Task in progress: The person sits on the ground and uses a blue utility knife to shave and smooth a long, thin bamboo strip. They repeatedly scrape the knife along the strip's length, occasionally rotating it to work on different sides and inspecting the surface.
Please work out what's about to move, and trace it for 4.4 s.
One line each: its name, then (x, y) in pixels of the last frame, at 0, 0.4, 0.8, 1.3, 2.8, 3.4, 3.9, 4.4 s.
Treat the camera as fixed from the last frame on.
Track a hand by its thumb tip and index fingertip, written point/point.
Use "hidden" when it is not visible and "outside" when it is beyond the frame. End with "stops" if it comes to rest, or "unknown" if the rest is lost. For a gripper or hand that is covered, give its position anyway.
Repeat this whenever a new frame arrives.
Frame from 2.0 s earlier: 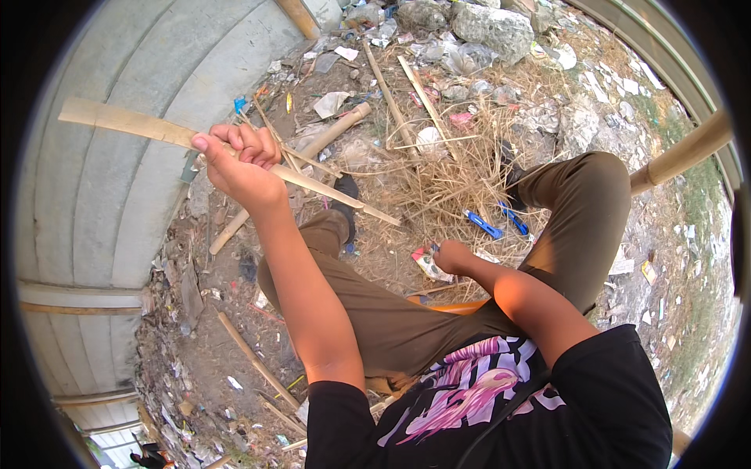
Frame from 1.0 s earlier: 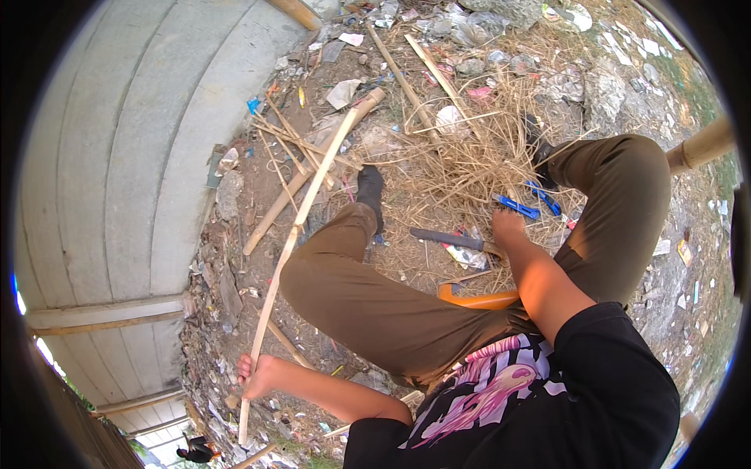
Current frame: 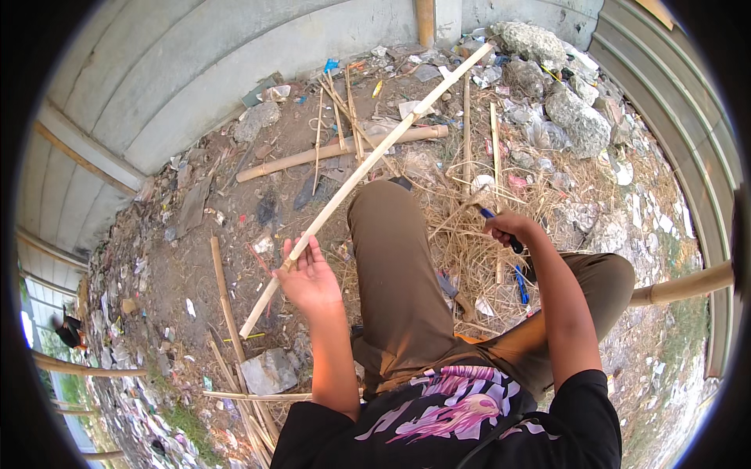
long thin bamboo strip: (358, 176) (475, 173) (514, 161) (458, 190) (453, 202) (468, 224) (494, 218) (503, 219)
blue utility knife: (501, 230) (553, 151) (555, 154) (546, 156) (537, 171) (560, 181) (565, 169) (583, 162)
left hand: (271, 270)/(288, 239) (307, 277)/(337, 240) (396, 362)/(396, 302) (490, 145)/(502, 169) (469, 188)/(458, 200) (483, 198)/(478, 220) (495, 202)/(491, 227) (500, 213)/(494, 238)
right hand: (488, 225)/(495, 230) (535, 115)/(518, 122) (528, 103)/(516, 123) (507, 115)/(494, 138) (490, 170)/(514, 179) (521, 181)/(532, 185) (528, 175)/(541, 180) (545, 165)/(553, 172)

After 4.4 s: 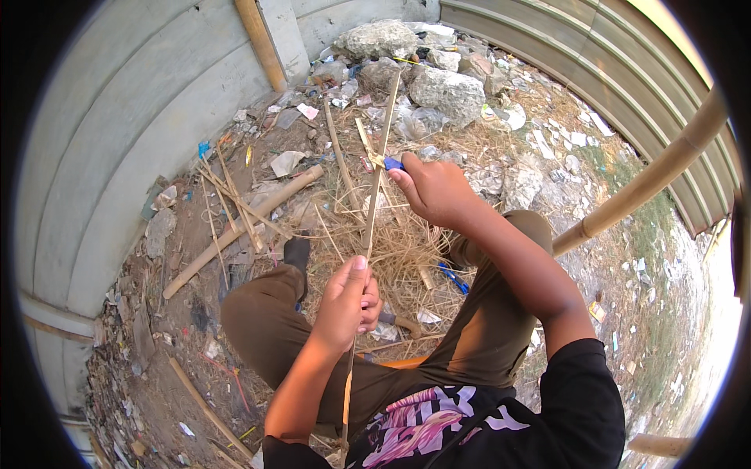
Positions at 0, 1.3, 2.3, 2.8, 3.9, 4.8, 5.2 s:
long thin bamboo strip: (365, 260) (362, 260) (363, 258) (351, 253) (373, 315) (341, 286) (343, 287)
blue utility knife: (405, 169) (402, 189) (410, 168) (382, 236) (437, 129) (369, 287) (368, 243)
left hand: (358, 256)/(365, 282) (356, 257)/(362, 285) (356, 265)/(362, 294) (342, 255)/(353, 284) (359, 360)/(363, 383) (333, 306)/(347, 327) (333, 306)/(348, 329)
right hand: (390, 178)/(408, 176) (391, 198)/(406, 190) (397, 170)/(411, 174) (370, 250)/(387, 231) (426, 127)/(436, 145) (363, 297)/(383, 275) (359, 264)/(385, 248)

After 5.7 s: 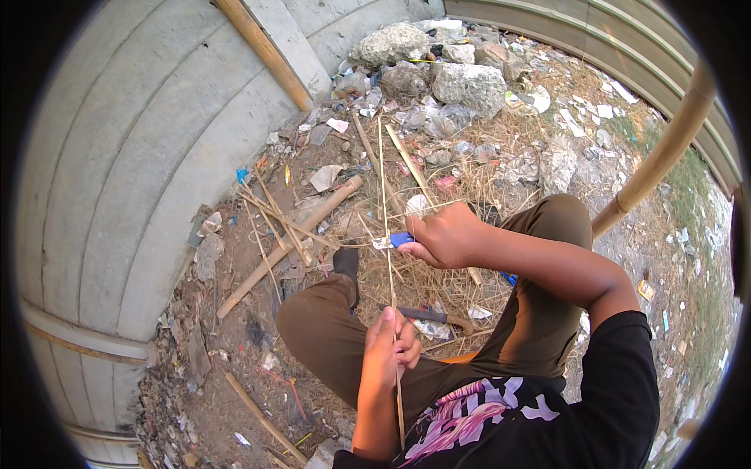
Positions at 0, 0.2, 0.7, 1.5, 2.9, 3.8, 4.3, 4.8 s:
long thin bamboo strip: (392, 293) (399, 298) (413, 308) (421, 309) (385, 297) (405, 302) (389, 302) (407, 304)
blue utility knife: (412, 238) (418, 197) (439, 168) (449, 134) (401, 244) (448, 153) (412, 266) (424, 208)
left hand: (384, 308)/(398, 329) (392, 312)/(405, 331) (406, 324)/(415, 345) (407, 331)/(418, 352) (376, 308)/(392, 330) (398, 316)/(410, 338) (388, 317)/(399, 336) (401, 321)/(409, 342)
right hand: (405, 253)/(427, 233) (411, 208)/(434, 202) (428, 176)/(447, 183) (430, 139)/(451, 156) (394, 263)/(417, 246) (439, 155)/(456, 167) (406, 277)/(429, 261) (412, 222)/(435, 221)

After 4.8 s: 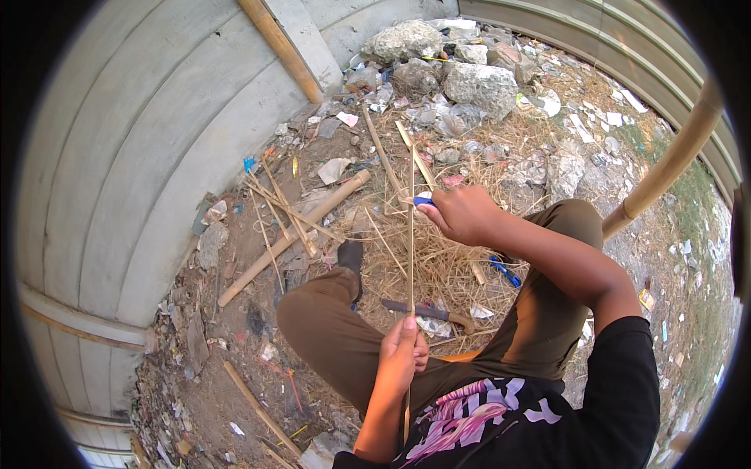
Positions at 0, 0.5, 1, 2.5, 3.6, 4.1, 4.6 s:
long thin bamboo strip: (412, 299) (412, 303) (410, 304) (373, 296) (377, 291) stops
blue utility knife: (433, 204) (435, 181) (434, 169) (395, 293) (398, 272) stops
left hand: (405, 317)/(412, 337) (406, 319)/(414, 341) (403, 318)/(411, 340) (366, 301)/(381, 321) (370, 302)/(387, 324) stops
right hand: (420, 218)/(443, 217) (424, 191)/(445, 193) (425, 172)/(447, 178) (390, 299)/(411, 276) (392, 288)/(416, 270) (388, 289)/(412, 273) (395, 283)/(417, 268)

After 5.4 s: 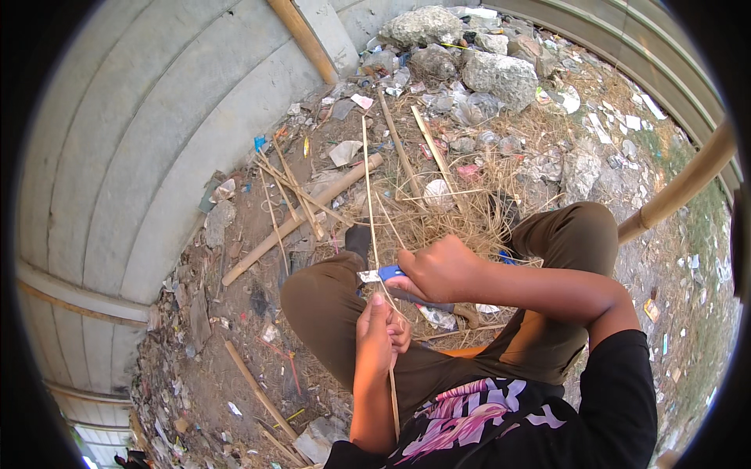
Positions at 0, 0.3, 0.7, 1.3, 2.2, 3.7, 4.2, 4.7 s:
blue utility knife: (400, 271) (404, 261) (401, 253) (400, 257) (422, 267) (412, 263) (422, 270) (410, 258)
right hand: (396, 274)/(423, 257) (394, 268)/(422, 253) (389, 256)/(418, 256) (390, 268)/(418, 257) (396, 265)/(420, 267) (398, 279)/(424, 270) (396, 254)/(421, 273) (392, 263)/(421, 262)

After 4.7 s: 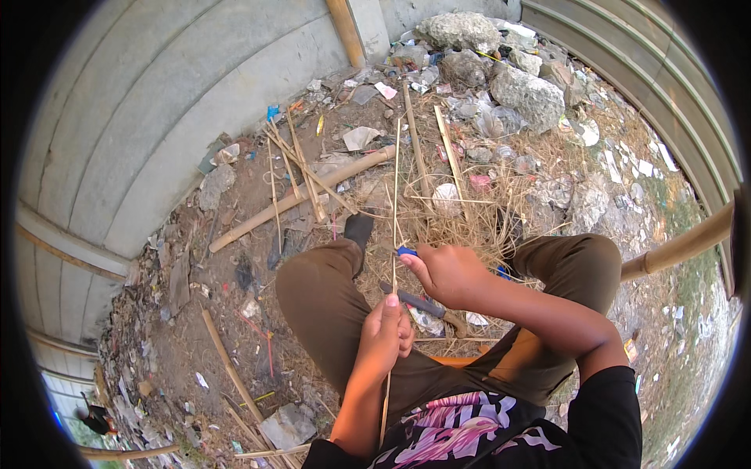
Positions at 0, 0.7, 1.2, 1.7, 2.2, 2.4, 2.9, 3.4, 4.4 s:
blue utility knife: (420, 258) (424, 261) (420, 250) (426, 241) (412, 275) (418, 246) (426, 238) (408, 275) (433, 255)
right hand: (402, 260)/(429, 264) (404, 262)/(428, 262) (405, 259)/(433, 253) (407, 260)/(435, 252) (403, 279)/(430, 270) (404, 252)/(430, 251) (410, 251)/(442, 247) (402, 274)/(430, 263) (415, 225)/(436, 268)

